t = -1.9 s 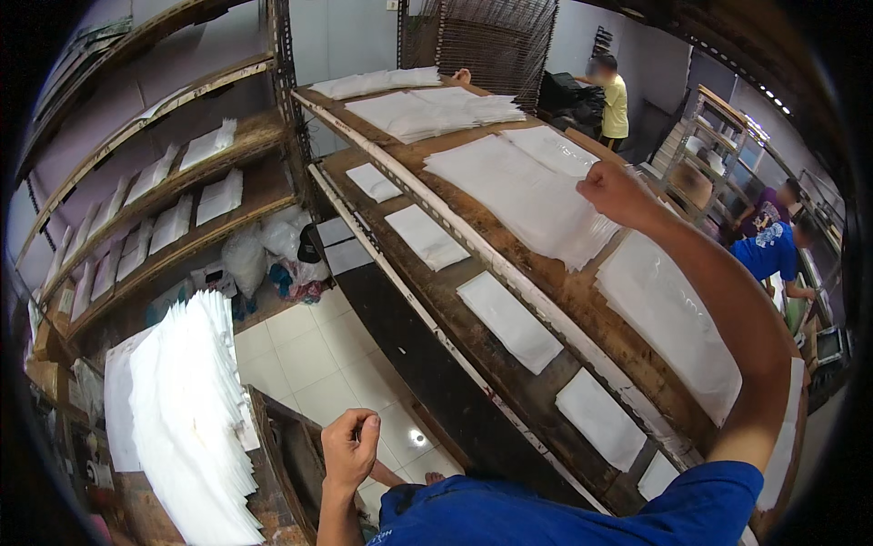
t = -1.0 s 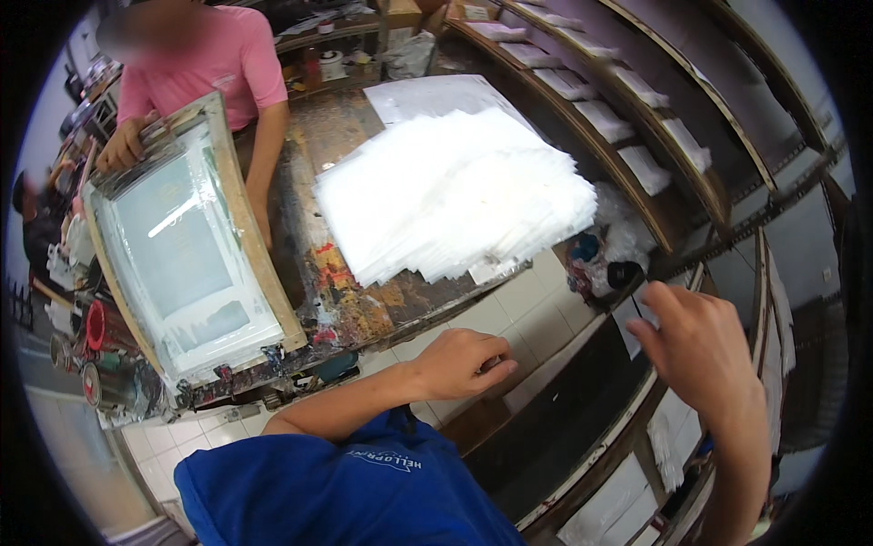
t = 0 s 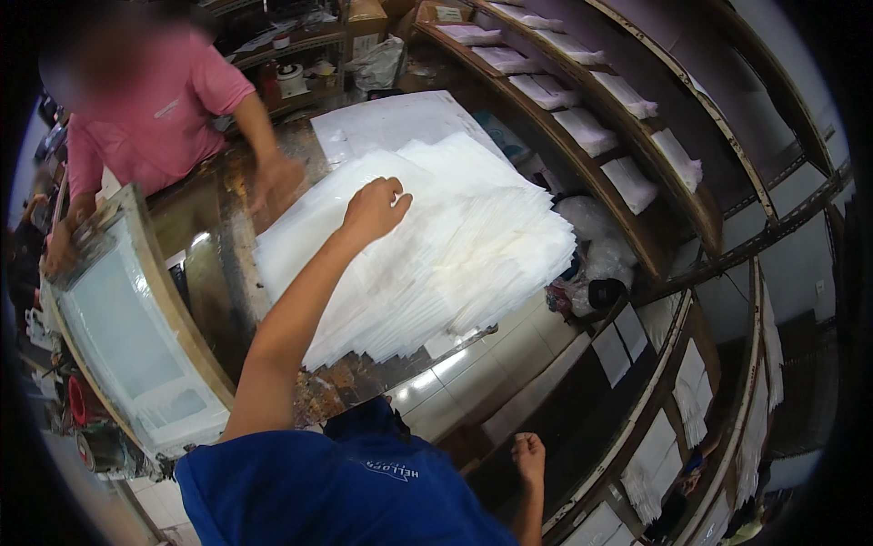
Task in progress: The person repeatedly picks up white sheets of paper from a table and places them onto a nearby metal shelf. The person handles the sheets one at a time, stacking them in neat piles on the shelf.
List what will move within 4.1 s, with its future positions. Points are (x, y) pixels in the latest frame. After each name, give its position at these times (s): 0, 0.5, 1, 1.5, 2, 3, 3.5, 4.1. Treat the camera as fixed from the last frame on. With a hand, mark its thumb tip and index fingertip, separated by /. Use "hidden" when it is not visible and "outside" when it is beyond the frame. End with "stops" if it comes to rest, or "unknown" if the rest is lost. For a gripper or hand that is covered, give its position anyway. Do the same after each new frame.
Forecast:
white printed sheet: (311, 225) (331, 215) (365, 181) (511, 245) (674, 545) hidden hidden hidden
left hand: (407, 199)/(398, 195) (427, 172)/(419, 168) (390, 142)/(386, 139) (540, 291)/(548, 294) outside/(581, 531) (469, 536)/(470, 528) (474, 501)/(476, 487) (419, 333)/(418, 323)
right hand: (519, 435)/(517, 439) (504, 446)/(502, 451) (507, 389)/(507, 389) (594, 313)/(598, 295) unknown

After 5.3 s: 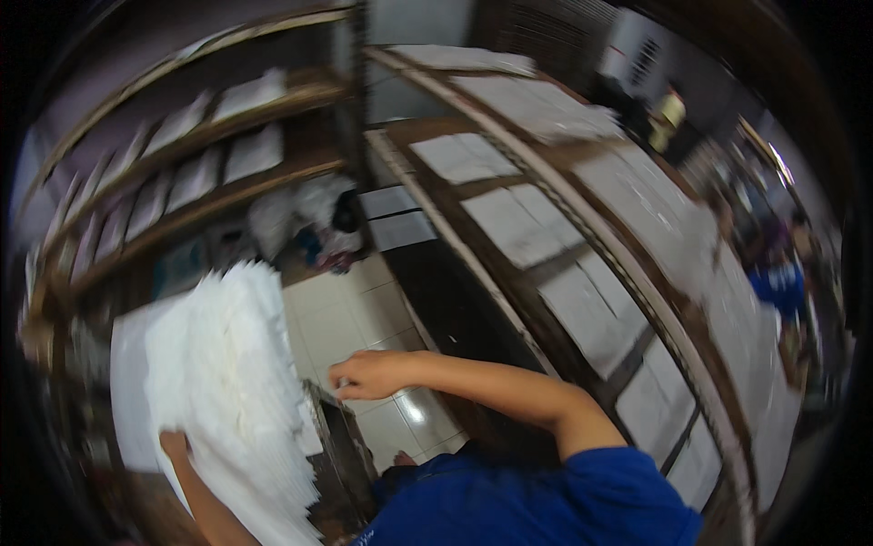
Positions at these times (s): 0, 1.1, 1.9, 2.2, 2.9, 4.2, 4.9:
white printed sheet: (205, 471) (195, 399) (748, 321) (723, 345) (650, 234) stops
white printed sheet: hidden hidden hidden hidden outside (195, 484) (304, 464)
left hand: (180, 426)/(177, 432) (211, 406)/(211, 399) (464, 437)/(462, 428) (525, 439)/(522, 434) (488, 454)/(473, 442) (172, 390)/(169, 391) (449, 482)/(442, 472)
right hand: (342, 397)/(341, 387) (269, 390)/(256, 359) (804, 337)/(801, 336) (779, 369)/(777, 371) (767, 307)/(766, 289) (388, 393)/(387, 390) (342, 436)/(334, 434)

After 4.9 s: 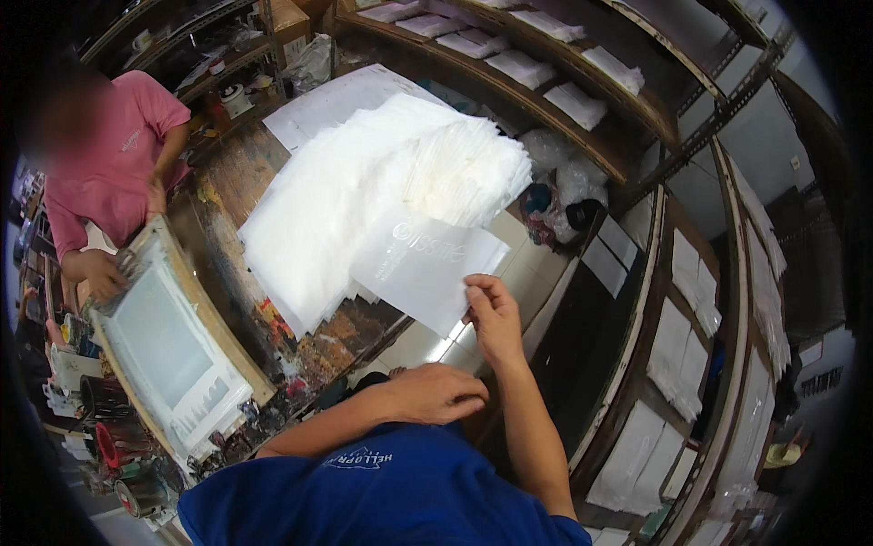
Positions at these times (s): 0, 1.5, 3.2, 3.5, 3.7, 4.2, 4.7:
white printed sheet: (427, 266) (460, 450) hidden hidden hidden hidden hidden
white printed sheet: hidden hidden (277, 277) (277, 277) (307, 194) (357, 160) (701, 451)
left hand: (471, 404)/(476, 394) (427, 426)/(433, 401) (448, 360)/(450, 360) (394, 181)/(389, 173) (396, 151)/(391, 141) (414, 134)/(418, 125) (598, 445)/(640, 460)
right hand: (471, 288)/(466, 282) (497, 505)/(501, 485) unknown

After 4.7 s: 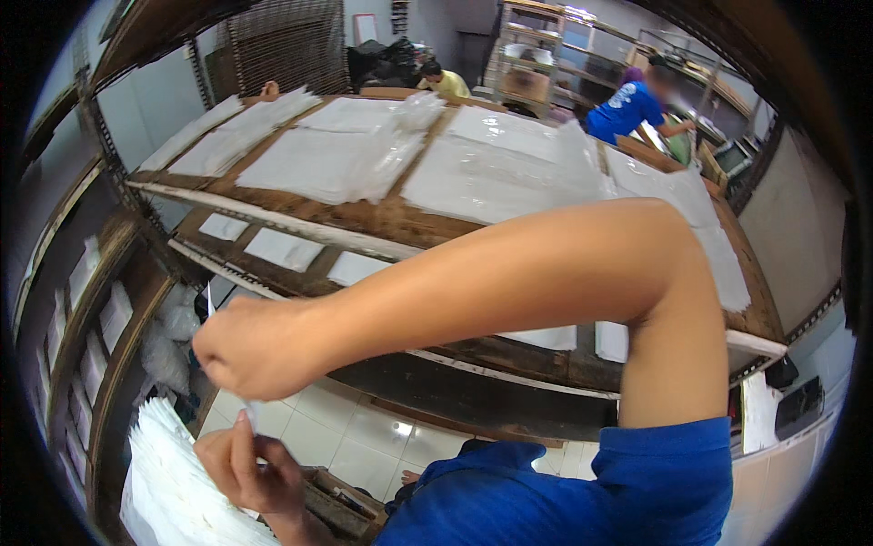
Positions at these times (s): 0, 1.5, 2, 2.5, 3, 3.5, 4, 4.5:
white printed sheet: hidden hidden hidden outside outside outside (213, 511) (266, 488)
left hand: (250, 447)/(235, 424) (398, 444)/(393, 440) (286, 510)/(280, 508) (228, 536)/(223, 537) (176, 526)/(174, 531) (163, 521)/(159, 518) (259, 502)/(247, 497) (262, 495)/(256, 471)
right hand: (219, 375)/(229, 377) (655, 286)/(645, 264) (391, 431)/(395, 430) (408, 399)/(414, 397) (358, 380)/(364, 380) (333, 401)/(341, 402) (225, 476)/(232, 480) (293, 448)/(289, 450)

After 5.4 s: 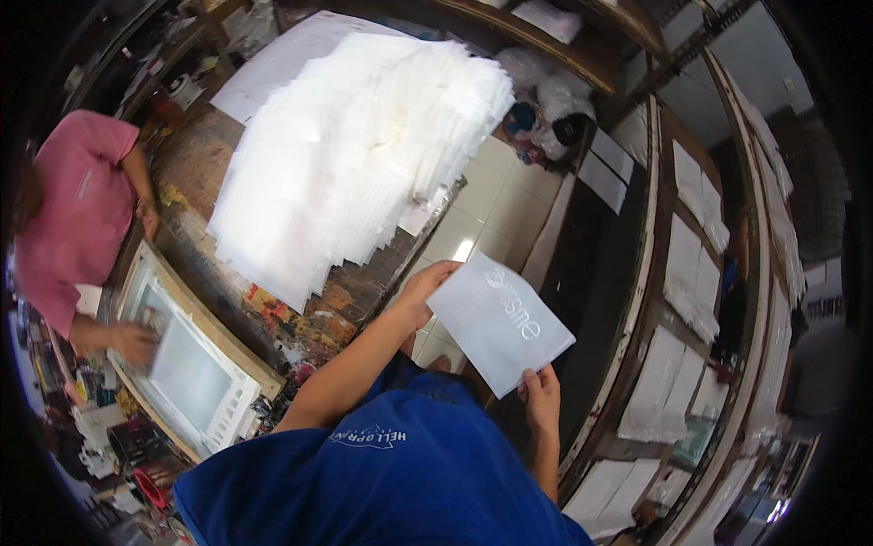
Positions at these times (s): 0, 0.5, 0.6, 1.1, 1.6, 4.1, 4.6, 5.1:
white printed sheet: (499, 322) (494, 334) (494, 336) (486, 325) (503, 315) (623, 505) (593, 508) (593, 508)
white printed sheet: hidden hidden hidden hidden (238, 187) hidden (524, 219) (482, 406)
left hand: (450, 266)/(463, 267) (432, 280)/(440, 279) (430, 291)/(434, 289) (416, 317)/(414, 306) (325, 180)/(315, 175) unknown
right hand: (527, 370)/(525, 361) (517, 343)/(524, 331) (512, 337)/(517, 325) (508, 324)/(509, 315) (518, 314)/(519, 308) outside outside outside

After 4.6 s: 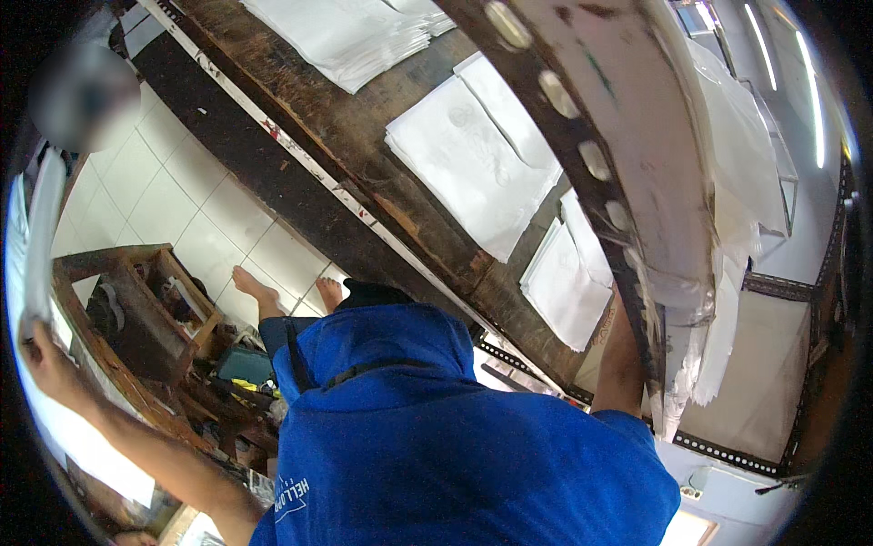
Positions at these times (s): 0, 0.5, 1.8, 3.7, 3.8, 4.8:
white printed sheet: (41, 239) (200, 322) (221, 271) (546, 292) (550, 287) hidden
white printed sheet: hidden hidden hidden (178, 306) (183, 313) (152, 362)
left hand: (34, 324)/(31, 322) (166, 365)/(166, 358) (66, 435)/(65, 434) (140, 350)/(128, 333) (149, 358)/(136, 341) (158, 329)/(153, 287)
right hand: (622, 271)/(627, 270) (616, 237)/(624, 234) (256, 236)/(252, 231) (601, 311)/(609, 304) (604, 307)/(612, 298) (195, 280)/(184, 274)

